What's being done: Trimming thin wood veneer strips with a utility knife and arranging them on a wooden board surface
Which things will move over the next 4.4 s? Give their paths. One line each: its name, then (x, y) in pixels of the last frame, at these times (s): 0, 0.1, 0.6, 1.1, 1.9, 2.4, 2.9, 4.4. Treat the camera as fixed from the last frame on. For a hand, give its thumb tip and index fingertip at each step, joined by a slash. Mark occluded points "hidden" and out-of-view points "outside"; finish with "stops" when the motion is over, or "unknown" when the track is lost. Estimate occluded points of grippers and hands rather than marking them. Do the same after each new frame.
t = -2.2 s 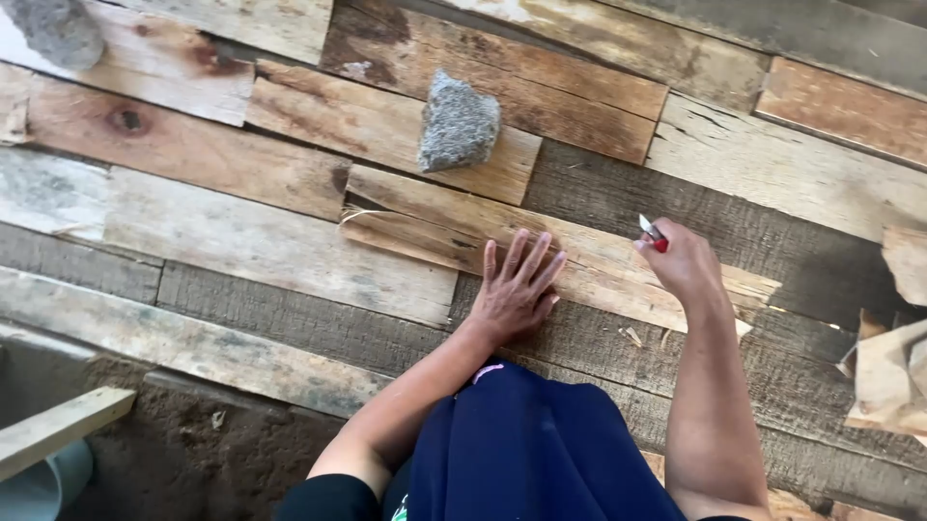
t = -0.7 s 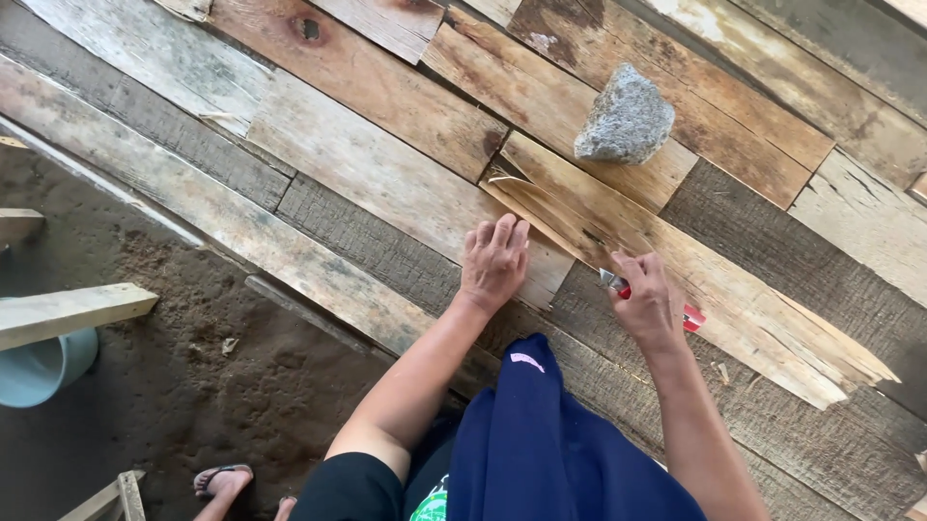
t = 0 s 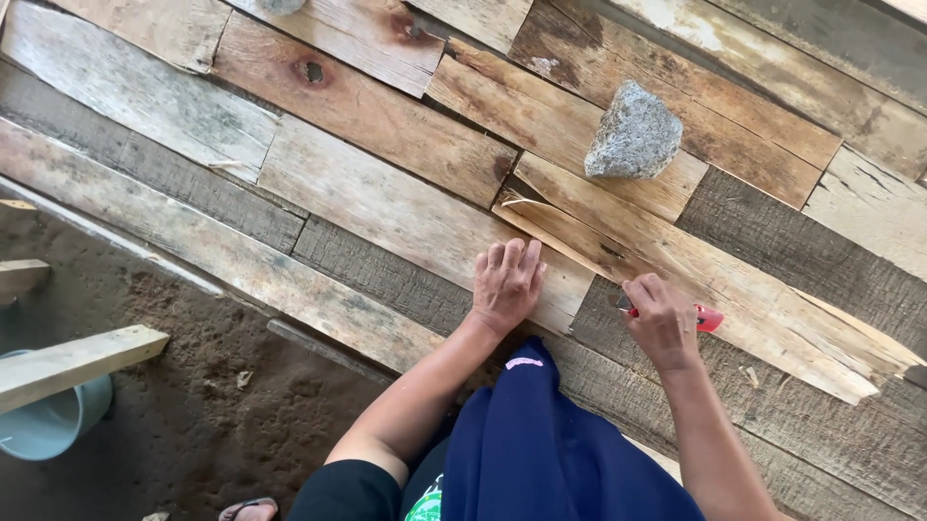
red utility knife: (669, 314) (669, 314) (667, 318) (664, 311) (689, 292) (688, 279) (697, 252) (697, 240)
left hand: (543, 265)/(537, 239) (542, 267)/(536, 242) (577, 254)/(586, 214) (580, 256)/(567, 207) (577, 260)/(579, 195) (578, 257)/(581, 195) (582, 245)/(582, 192) (571, 202)/(558, 161)
right hand: (624, 296)/(627, 292) (625, 299)/(627, 293) (625, 300)/(624, 289) (625, 294)/(624, 286) (652, 258)/(674, 227) (654, 250)/(672, 230) (672, 215)/(677, 223) (686, 198)/(691, 203)

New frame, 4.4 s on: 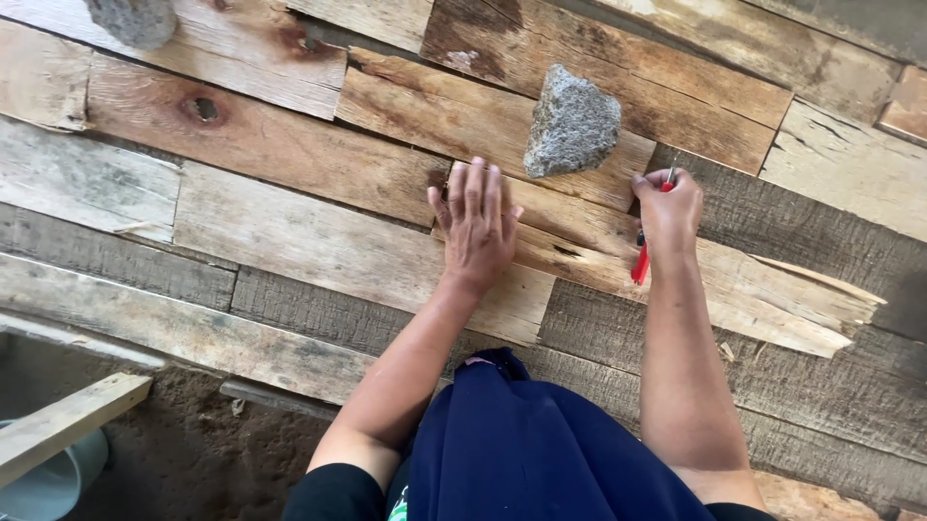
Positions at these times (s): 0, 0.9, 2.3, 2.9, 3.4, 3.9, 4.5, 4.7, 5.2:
red utility knife: (655, 224) (652, 227) (624, 292) (629, 298) (695, 238) (694, 235) (687, 331) (730, 370) (745, 366)
left hand: (516, 207)/(494, 167) (506, 201)/(467, 154) (508, 199)/(470, 153) (537, 249)/(533, 203) (534, 245)/(531, 200) (534, 244)/(531, 199) (546, 249)/(544, 202) (552, 269)/(553, 222) (567, 328)/(574, 290)
right hand: (638, 181)/(644, 185) (637, 183)/(642, 181) (584, 276)/(580, 247) (600, 274)/(601, 242) (671, 241)/(676, 234) (669, 242)/(674, 236) (671, 313)/(678, 280) (728, 335)/(727, 329) (731, 357)/(748, 356)

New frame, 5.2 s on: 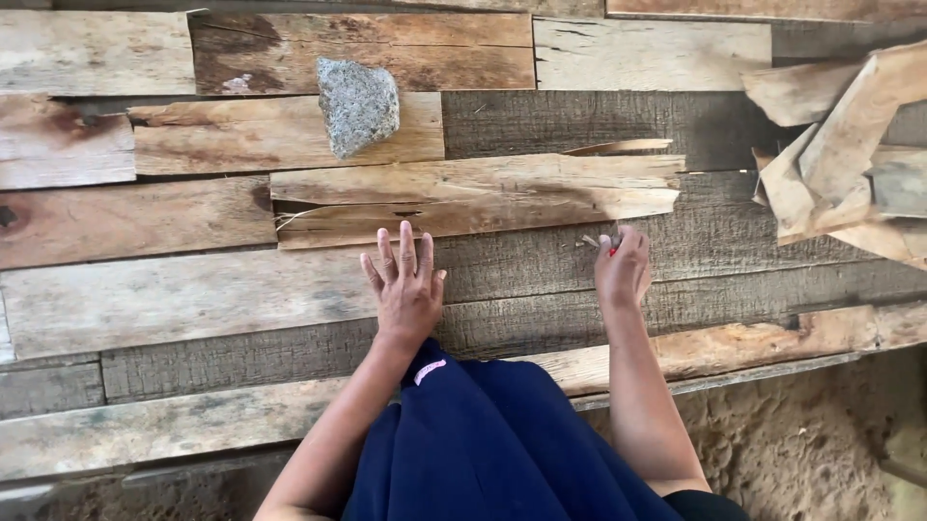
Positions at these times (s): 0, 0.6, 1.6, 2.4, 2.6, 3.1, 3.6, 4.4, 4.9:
red utility knife: (617, 247) (656, 248) (860, 257) (847, 300) (838, 258) (741, 305) (651, 301) (634, 299) (634, 299)
short rectangular tan veneer piece: (794, 195) (794, 195) (825, 181) (829, 213) (803, 162) (594, 265) (537, 276) (522, 270) (522, 271)
jagged-ended veneer scrap: (857, 127) (857, 127) outside (809, 233) stops
left hand: (441, 274)/(427, 236) (586, 282)/(580, 243) (717, 280)/(728, 269) (775, 249)/(779, 235) (815, 244)/(787, 214) (603, 290)/(587, 302) (563, 310)/(576, 343) (415, 281)/(420, 255) (418, 280)/(419, 258)
right hand: (604, 245)/(615, 238) (647, 253)/(649, 245) (908, 204)/(889, 215) (850, 252)/(846, 257) (816, 257)/(822, 247) (708, 280)/(697, 261) (622, 272)/(622, 262) (608, 271)/(608, 259) (608, 272)/(608, 258)

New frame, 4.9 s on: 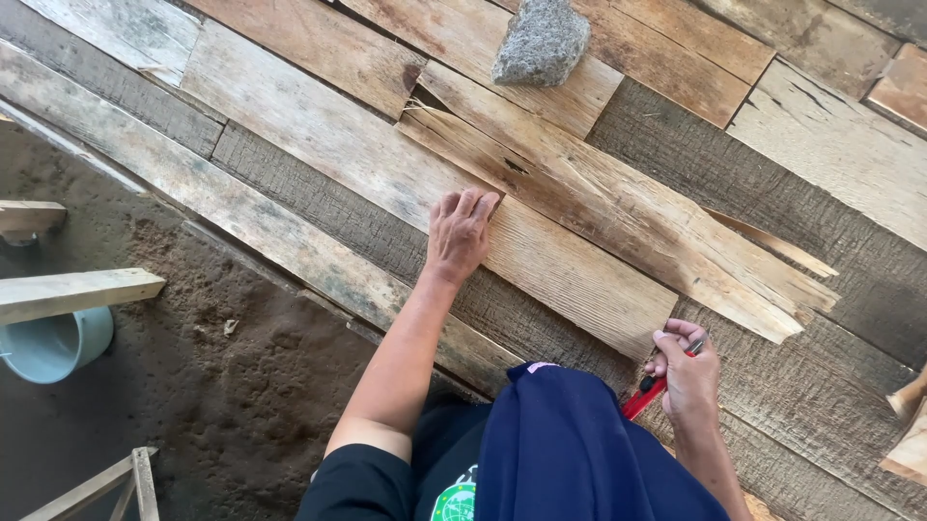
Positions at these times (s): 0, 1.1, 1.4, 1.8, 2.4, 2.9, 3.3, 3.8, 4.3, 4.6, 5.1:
red utility knife: (663, 378) (662, 379) (661, 382) (663, 382) (649, 379) (513, 218) (502, 211) (500, 215) (528, 253) stops
short rectangular tan veneer piece: (577, 278) (575, 278) (576, 278) (576, 278) (571, 275) (590, 275) (592, 277) (597, 277) (601, 277) (603, 278) (586, 275)
left hand: (480, 219)/(494, 199) (403, 212)/(391, 199) (416, 206)/(381, 193) (483, 204)/(472, 183) (463, 206)/(469, 188) (495, 242)/(464, 189) (498, 245)/(470, 193) (497, 245)/(473, 193) (497, 245)/(476, 195) (497, 242)/(476, 195) (481, 231)/(474, 198)
right hand: (658, 335)/(668, 324) (658, 334)/(668, 323) (659, 334)/(668, 328) (657, 334)/(668, 329) (631, 345)/(636, 335) (509, 230)/(523, 232) (502, 227)/(514, 230) (500, 229)/(511, 232) (504, 239)/(508, 243) (503, 242)/(506, 247) (505, 243)/(507, 252)

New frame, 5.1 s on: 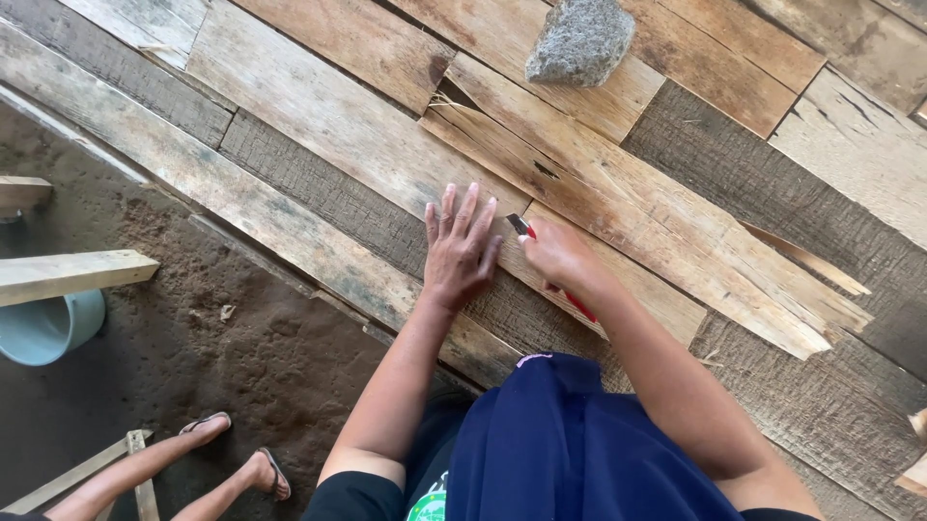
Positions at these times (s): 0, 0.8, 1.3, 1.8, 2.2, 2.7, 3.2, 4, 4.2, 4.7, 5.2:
red utility knife: (550, 265) (556, 289) (499, 259) (501, 268) (502, 268) (519, 262) (640, 292) (702, 381) (704, 374) (694, 372) (700, 377)
short rectangular tan veneer piece: (623, 287) (623, 287) (623, 287) (623, 287) (623, 287) (623, 287) (623, 287) (602, 288) stops
left hand: (502, 238)/(496, 203) (473, 258)/(489, 242) (446, 241)/(452, 226) (449, 241)/(453, 233) (449, 241)/(456, 238) (451, 236)/(453, 240) (444, 247)/(455, 242) (519, 245)/(515, 226) (512, 245)/(518, 216) (516, 244)/(537, 224) (518, 239)/(533, 226)
right hand: (526, 251)/(526, 259) (532, 266)/(532, 274) (488, 269)/(497, 256) (474, 263)/(485, 255) (473, 270)/(482, 257) (507, 261)/(512, 247) (615, 296)/(630, 286) (677, 351)/(707, 335) (675, 350)/(707, 339) (671, 348)/(701, 327) (673, 351)/(705, 326)

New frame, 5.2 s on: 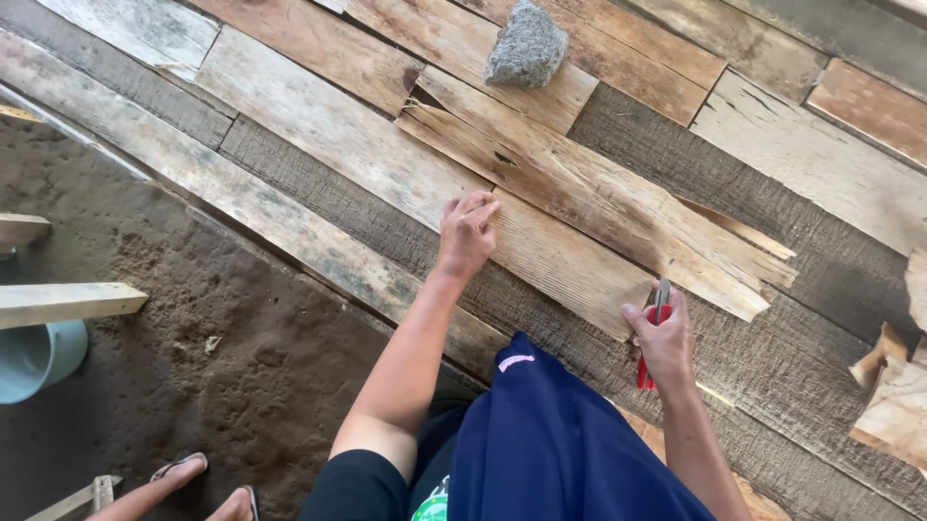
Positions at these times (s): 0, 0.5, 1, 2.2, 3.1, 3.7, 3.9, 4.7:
red utility knife: (655, 331) (672, 327) (388, 157) (264, 90) (282, 103) (579, 284) (633, 325) (642, 353)
left hand: (488, 223)/(500, 209) (477, 223)/(484, 206) (297, 125)/(284, 101) (229, 100)/(181, 64) (231, 100)/(182, 61) (387, 172)/(393, 156) (456, 213)/(468, 195) (473, 215)/(484, 203)
right hand: (628, 308)/(656, 287) (659, 291)/(681, 293) (376, 162)/(394, 161) (234, 80)/(251, 85) (251, 83)/(263, 89) (555, 278)/(576, 278) (605, 312)/(642, 321) (624, 326)/(642, 318)

